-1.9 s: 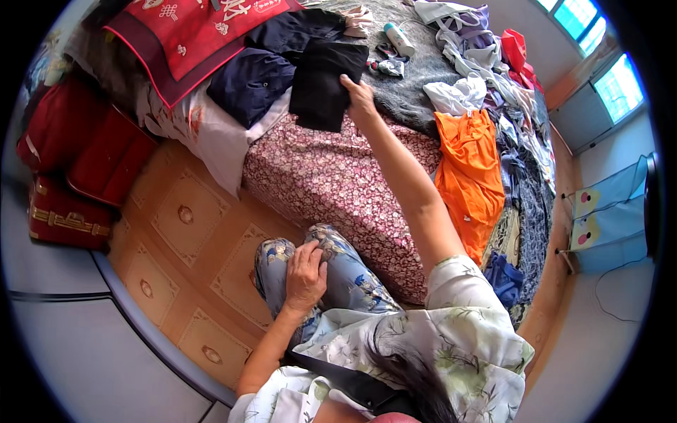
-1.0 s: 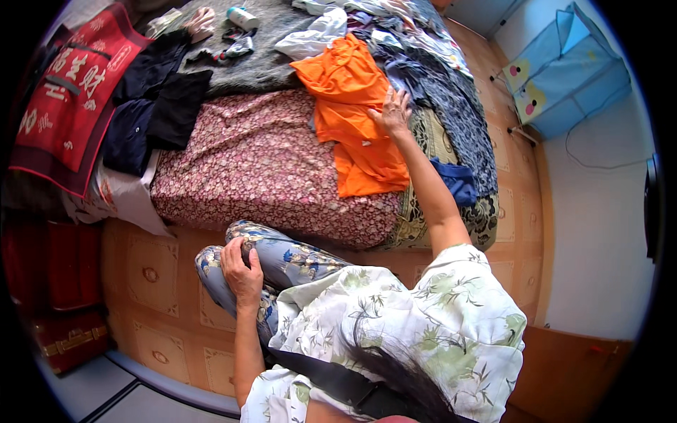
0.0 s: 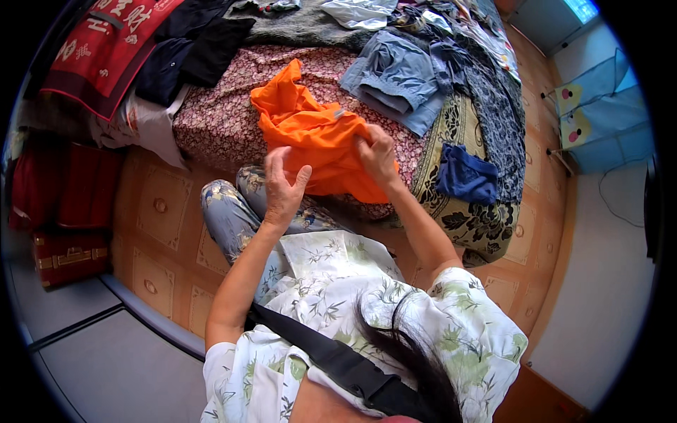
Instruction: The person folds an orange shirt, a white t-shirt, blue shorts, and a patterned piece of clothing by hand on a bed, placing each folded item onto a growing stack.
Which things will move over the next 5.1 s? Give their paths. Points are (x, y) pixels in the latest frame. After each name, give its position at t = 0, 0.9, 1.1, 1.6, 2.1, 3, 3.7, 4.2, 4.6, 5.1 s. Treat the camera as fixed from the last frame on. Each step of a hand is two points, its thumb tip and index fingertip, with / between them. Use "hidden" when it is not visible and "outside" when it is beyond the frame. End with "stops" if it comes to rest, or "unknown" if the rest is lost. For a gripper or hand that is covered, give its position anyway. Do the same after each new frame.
orange shirt: (319, 140) (284, 156) (282, 164) (261, 168) (233, 218) (224, 231) (216, 196) (215, 260) (216, 228) (199, 257)
left hand: (310, 168)/(287, 147) (222, 223)/(212, 194) (200, 208)/(188, 189) (227, 233)/(229, 220) (194, 230)/(199, 219) (188, 158)/(193, 158) (110, 229)/(108, 213) (193, 259)/(194, 242) (176, 280)/(177, 269) (163, 289)/(165, 282)
right hand: (355, 140)/(358, 122) (262, 195)/(252, 164) (266, 220)/(271, 202) (241, 202)/(242, 199) (223, 353)/(231, 347) (217, 293)/(178, 291) (283, 117)/(273, 126) (163, 354)/(158, 347) (165, 335)/(168, 321) (203, 385)/(189, 377)

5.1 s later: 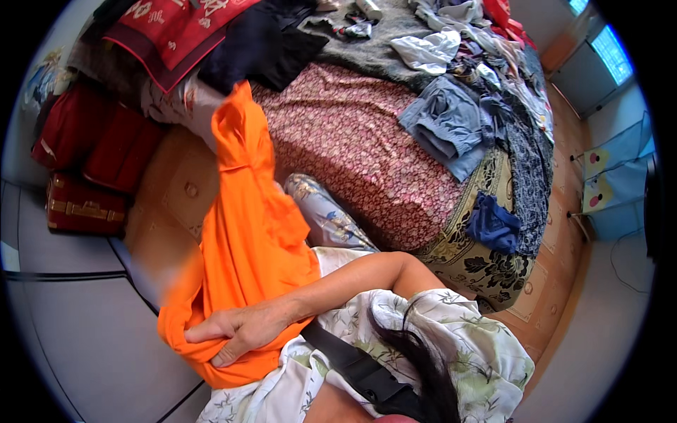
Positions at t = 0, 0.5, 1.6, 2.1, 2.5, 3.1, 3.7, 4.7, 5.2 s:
orange shirt: (249, 243) (237, 219) (243, 165) (228, 171) (233, 134) (194, 162) (177, 166) (140, 187) (42, 217)
left hand: (196, 265)/(200, 260) (282, 186)/(285, 187) (57, 170)/(52, 141) (51, 116)/(50, 94) (58, 140)/(49, 137) (92, 103)/(94, 92) (36, 138)/(39, 131) (44, 215)/(44, 208) unknown
right hand: (218, 368)/(202, 357) (198, 194)/(184, 176) (354, 95)/(339, 98) (338, 135)/(328, 135) (287, 17)/(275, 7) (227, 119)/(227, 103) (292, 140)/(271, 131) (173, 87)/(165, 88) outside

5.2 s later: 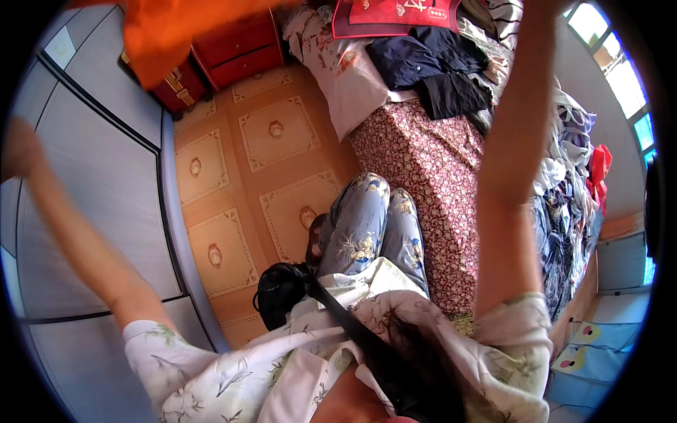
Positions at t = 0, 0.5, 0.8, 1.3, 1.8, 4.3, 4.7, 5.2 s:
orange shirt: (175, 23) (256, 143) (258, 124) (260, 100) (268, 108) (470, 182) (428, 209) (435, 200)
right hand: outside (383, 61)/(375, 57) (391, 48)/(386, 44) (397, 30)/(403, 33) (459, 8)/outside (524, 187)/(525, 183) (427, 246)/(432, 242) (481, 237)/(478, 231)

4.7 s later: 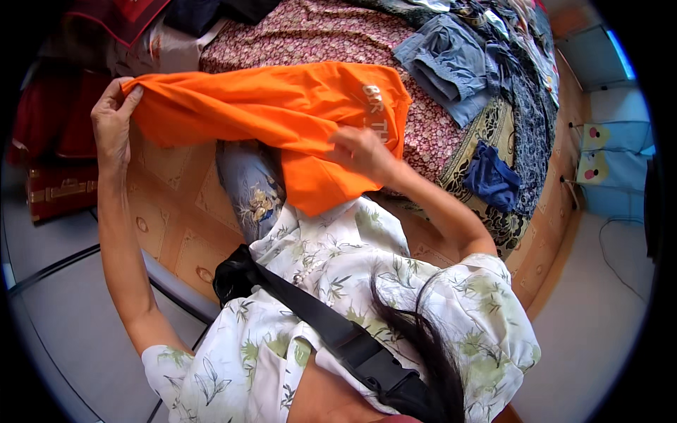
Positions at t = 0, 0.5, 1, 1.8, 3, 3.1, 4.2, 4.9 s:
orange shirt: (296, 118) (287, 109) (305, 116) (293, 158) (235, 10) outside (297, 107) (268, 116)
left hand: (138, 87)/(138, 80) (142, 108)/(143, 101) (150, 150)/(153, 145) (200, 257)/(205, 249) (82, 26)/(89, 17) (85, 16)/(91, 7) (207, 166)/(217, 161) (197, 181)/(185, 167)
right hand: (332, 152)/(334, 145) (390, 103)/(384, 97) (366, 128)/(361, 112) (313, 77)/(313, 76) outside outside (394, 103)/(397, 98) (339, 42)/(349, 33)

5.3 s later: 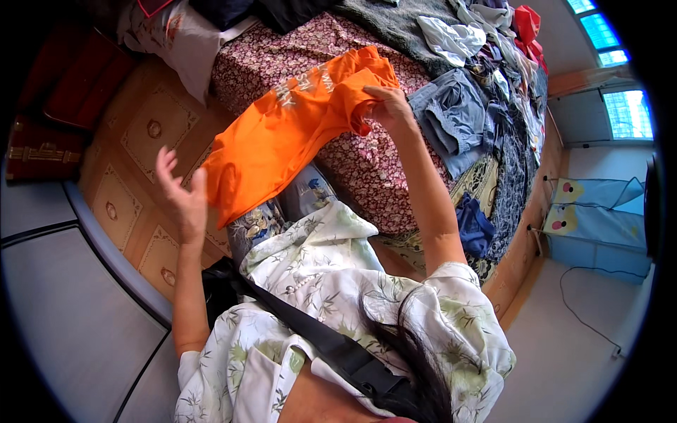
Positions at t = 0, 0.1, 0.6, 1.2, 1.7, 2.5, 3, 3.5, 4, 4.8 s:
orange shirt: (291, 132) (290, 129) (284, 127) (297, 122) (291, 125) (390, 73) (365, 87) (367, 92) (364, 84) (349, 88)
left hand: (208, 174)/(178, 146) (268, 167)/(240, 122) (334, 132)/(341, 120) (268, 141)/(252, 116) (197, 180)/(206, 175) (419, 11)/(421, 18) (337, 75)/(326, 48) (359, 60)/(355, 51) (328, 37)/(335, 20) (313, 96)/(306, 88)
right hand: (368, 85)/(368, 84) (382, 83)/(379, 82) (392, 98)/(387, 94) (325, 107)/(338, 80) (290, 76)/(306, 53) (354, 129)/(341, 112) (380, 107)/(387, 107) (395, 108)/(410, 92) (383, 130)/(393, 125) (373, 94)/(373, 91)

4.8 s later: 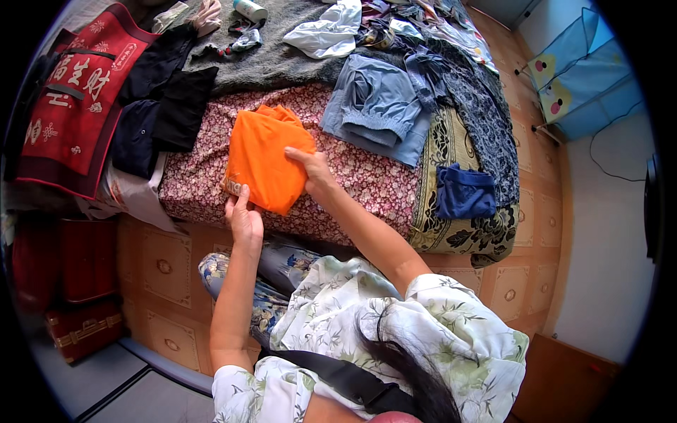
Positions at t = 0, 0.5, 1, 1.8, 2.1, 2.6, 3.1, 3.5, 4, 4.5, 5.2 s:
orange shirt: (269, 157) (385, 85) (388, 93) (384, 92) (390, 90) (290, 47) (183, 28) (189, 90) (187, 96) stops
grey-blue shorts: (377, 108) (377, 108) (377, 108) (377, 108) (353, 116) (350, 43) (157, 70) (172, 138) (180, 135) stops
white t-shirt: (326, 32) (326, 32) (326, 32) (326, 32) (326, 32) (326, 32) (326, 32) (326, 32) (326, 32) (311, 34) (277, 198)
left hand: (245, 185)/(239, 179) (300, 206)/(312, 196) (274, 219)/(285, 212) (275, 213)/(282, 207) (278, 213)/(284, 208) (279, 211)/(286, 205) (276, 211)/(283, 206) (279, 216)/(287, 209) (278, 219)/(285, 214) (277, 205)/(286, 200) (245, 212)/(240, 196)
right hand: (288, 149)/(290, 143) (393, 107)/(393, 103) (418, 113)/(418, 114) (373, 138)/(385, 99) (381, 140)/(372, 99) (377, 9)/(375, 5) (174, 63)/(169, 42) (160, 129)/(168, 105) (191, 92)/(191, 76) (330, 57)/(327, 59) (301, 192)/(299, 181)

